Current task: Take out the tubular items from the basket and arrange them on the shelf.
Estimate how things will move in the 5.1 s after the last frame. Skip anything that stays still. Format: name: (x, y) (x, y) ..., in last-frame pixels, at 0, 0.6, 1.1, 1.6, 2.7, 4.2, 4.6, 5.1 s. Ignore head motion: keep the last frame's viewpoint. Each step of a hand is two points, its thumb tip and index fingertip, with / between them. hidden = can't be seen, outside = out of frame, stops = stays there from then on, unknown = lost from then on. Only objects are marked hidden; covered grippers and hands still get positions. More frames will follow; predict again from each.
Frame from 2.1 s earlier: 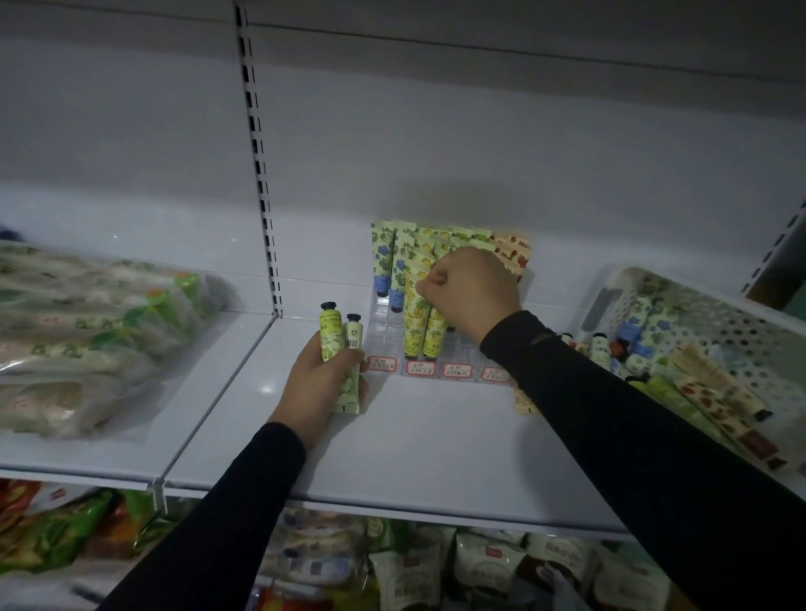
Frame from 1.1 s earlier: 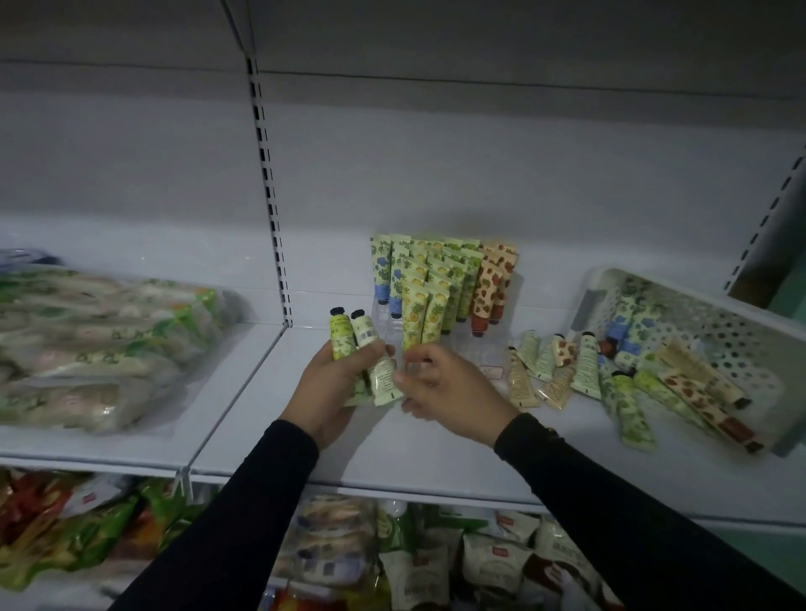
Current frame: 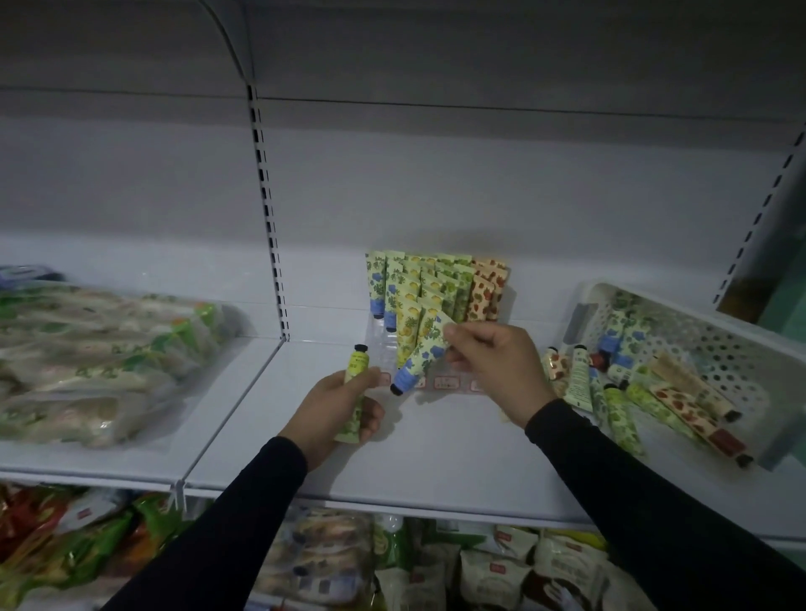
green tube with blue flowers: (422, 354) (373, 272) (376, 291) (378, 297) stops
lime green patterned tube: (354, 392) (320, 372) stops
left hand: (380, 368)/(381, 385) (335, 355)/(335, 365) stops
right hand: (449, 326)/(442, 335) (384, 237)/(391, 252) (378, 256)/(392, 275) (380, 266)/(393, 276) (390, 243)/(408, 267) (372, 261)/(387, 270) (382, 262)/(392, 268) (382, 265)/(396, 272)

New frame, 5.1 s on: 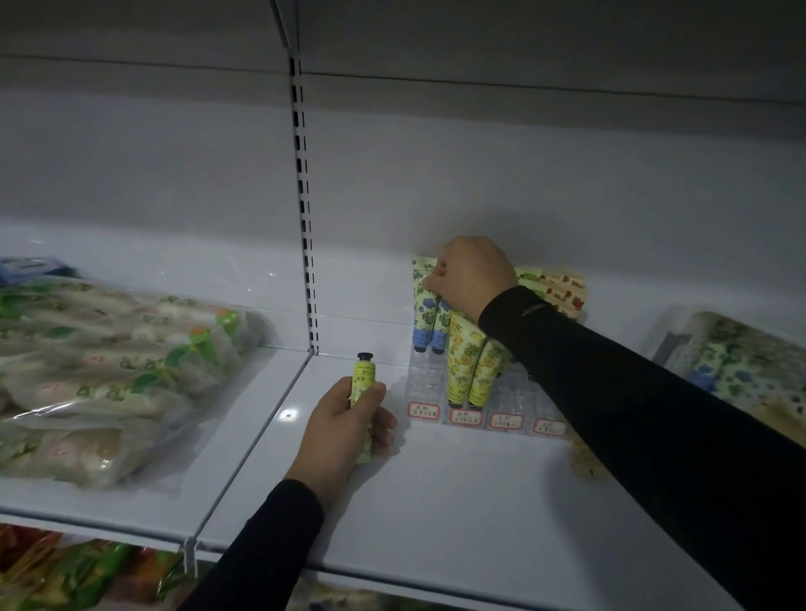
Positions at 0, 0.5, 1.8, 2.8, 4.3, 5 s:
lime green patterned tube: (364, 404) (362, 404) (470, 360) (545, 326) (529, 337) (530, 338)
left hand: (381, 384)/(384, 396) (378, 382)/(381, 395) (448, 381)/(447, 399) (427, 443)/(392, 438) stops
right hand: (433, 276)/(453, 286) (456, 235)/(474, 275) (517, 338)/(506, 334) (564, 284)/(563, 298) (543, 292)/(544, 316) (580, 265)/(590, 310)

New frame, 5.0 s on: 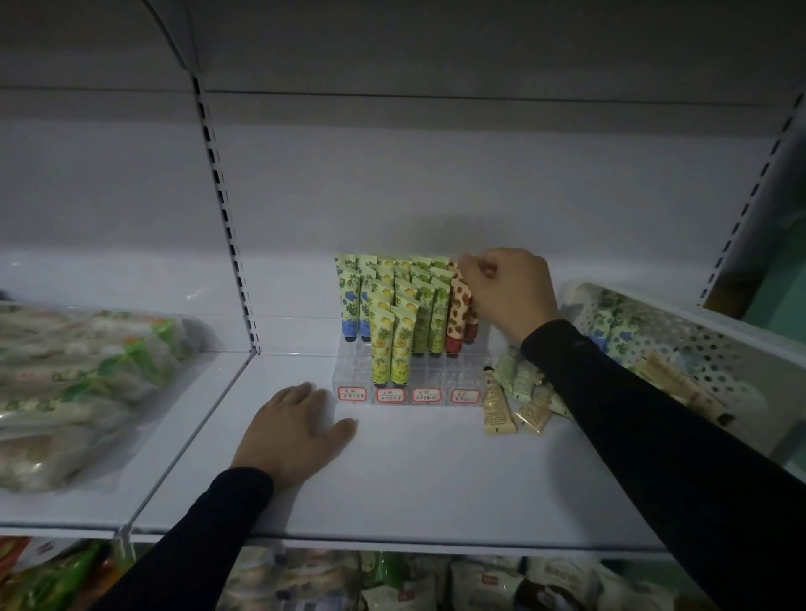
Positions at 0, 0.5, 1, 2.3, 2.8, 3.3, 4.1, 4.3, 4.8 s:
beige tube with red pattern: hidden hidden hidden hidden hidden (567, 371) (520, 379) (512, 363) (509, 364)
beige tube with red pattern: hidden hidden hidden (554, 441) (567, 429) (535, 419) (464, 404) stops
green tube with blue flowers: hidden hidden hidden hidden (554, 364) (489, 361) (445, 348) stops
pale green tube with barcode: hidden hidden hidden (601, 394) (613, 379) (539, 374) (444, 400) stops
left hand: (353, 419)/(325, 423) (419, 431)/(401, 391) (596, 416)/(567, 389) (563, 406)/(545, 379) (571, 389)/(558, 391) (523, 356)/(531, 363) (474, 381)/(462, 362) (478, 387)/(463, 365) (482, 392)/(462, 370)
right hand: (464, 251)/(479, 290) (567, 387)/(567, 365) (588, 421)/(609, 415) (592, 418)/(603, 380) (625, 384)/(624, 365) (545, 389)/(542, 364) (516, 356)/(506, 321) (507, 339)/(517, 301) (505, 329)/(487, 329)

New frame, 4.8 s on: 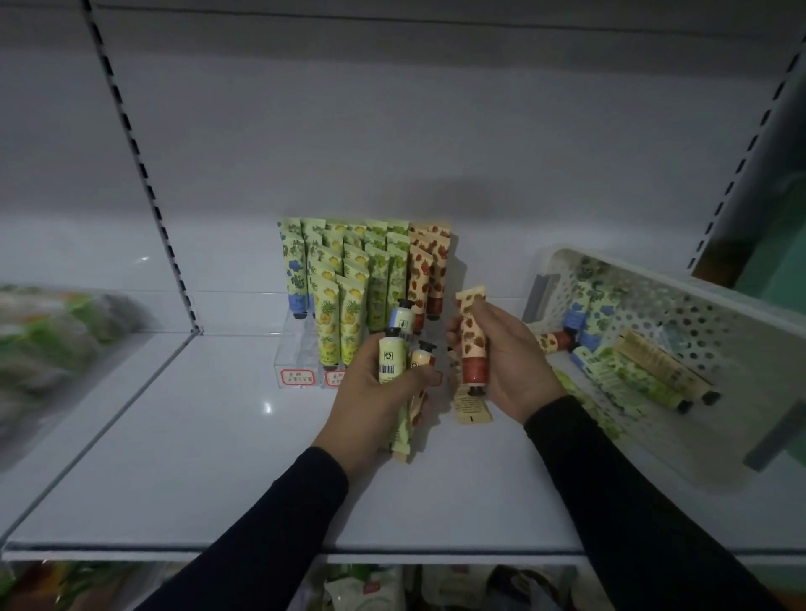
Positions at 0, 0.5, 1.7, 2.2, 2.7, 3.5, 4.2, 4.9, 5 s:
beige tube with red pattern: (474, 341) (469, 329) (438, 292) stops
beige tube with red pattern: (418, 393) (417, 393) (414, 395) (415, 395) (415, 395) (415, 395) (445, 369) (487, 319) (478, 312)
left hand: (439, 373)/(418, 349) (425, 371)/(416, 350) (426, 369)/(414, 348) (426, 369)/(414, 351) (431, 371)/(415, 350) (434, 372)/(415, 351) (432, 378)/(423, 354) (412, 355)/(405, 351) (411, 355)/(404, 351)
right hand: (470, 301)/(450, 302) (480, 301)/(471, 306) (448, 252)/(452, 263) (453, 249)/(457, 271) (443, 251)/(450, 274) (465, 250)/(461, 282) (469, 326)/(464, 316) (485, 312)/(488, 286) (477, 304)/(481, 281)

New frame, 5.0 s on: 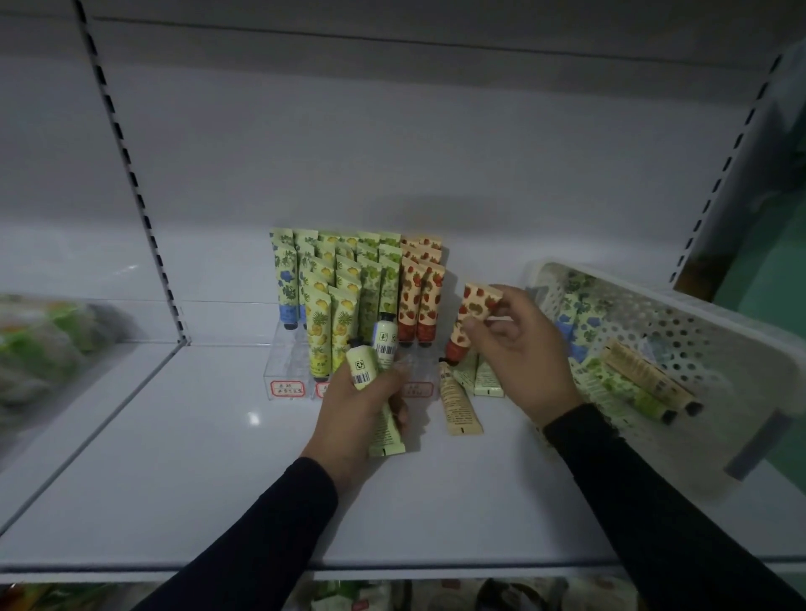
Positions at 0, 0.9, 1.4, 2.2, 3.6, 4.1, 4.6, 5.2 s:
beige tube with red pattern: (470, 324) (418, 308) (430, 311) (429, 312) (430, 314) (430, 313) (423, 329) (423, 329)
green tube with blue flowers: (385, 348) (386, 350) (385, 350) (385, 349) (386, 351) (387, 353) (405, 362) (418, 351)
pale green tube with barcode: (373, 397) (373, 397) (374, 397) (373, 396) (373, 397) (373, 396) (380, 404) (356, 400)
left hand: (403, 366)/(396, 362) (400, 375)/(394, 370) (401, 373)/(393, 370) (400, 375)/(393, 373) (402, 378)/(397, 371) (402, 377)/(395, 375) (421, 387)/(428, 377) (389, 355)/(398, 348)
right hand: (468, 316)/(472, 293) (434, 272)/(430, 273) (439, 273)/(436, 277) (437, 285)/(436, 287) (436, 277)/(443, 299) (435, 277)/(445, 302) (439, 317)/(437, 335) (447, 343)/(436, 326)

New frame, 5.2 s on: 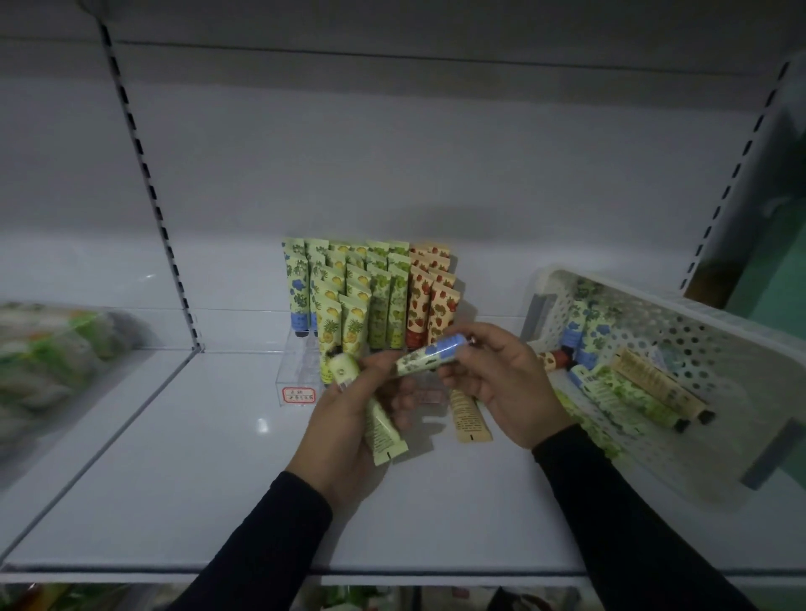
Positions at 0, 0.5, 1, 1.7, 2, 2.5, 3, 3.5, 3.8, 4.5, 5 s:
green tube with blue flowers: (427, 358) (405, 403) (447, 401) (267, 252) (280, 294) (303, 298) (309, 309) stops
pale green tube with barcode: (366, 407) (348, 402) (260, 384) (228, 378) (231, 378) (231, 379) (232, 378) (232, 379) (231, 378) (233, 376) (289, 391)
left hand: (398, 362)/(408, 355) (385, 378)/(384, 366) (280, 352)/(286, 359) (248, 343)/(247, 364) (250, 343)/(249, 364) (251, 344)/(250, 364) (251, 344)/(250, 364) (251, 344)/(250, 363) (251, 342)/(250, 364) (241, 336)/(242, 350) (283, 371)/(291, 379)
right hand: (456, 350)/(445, 333) (400, 423)/(390, 368) (431, 328)/(443, 373) (277, 212)/(285, 224) (285, 248)/(299, 261) (301, 249)/(312, 257) (310, 261)/(322, 269) (310, 265)/(326, 271) (311, 268)/(325, 263) (302, 195)/(343, 239) (331, 399)/(334, 391)

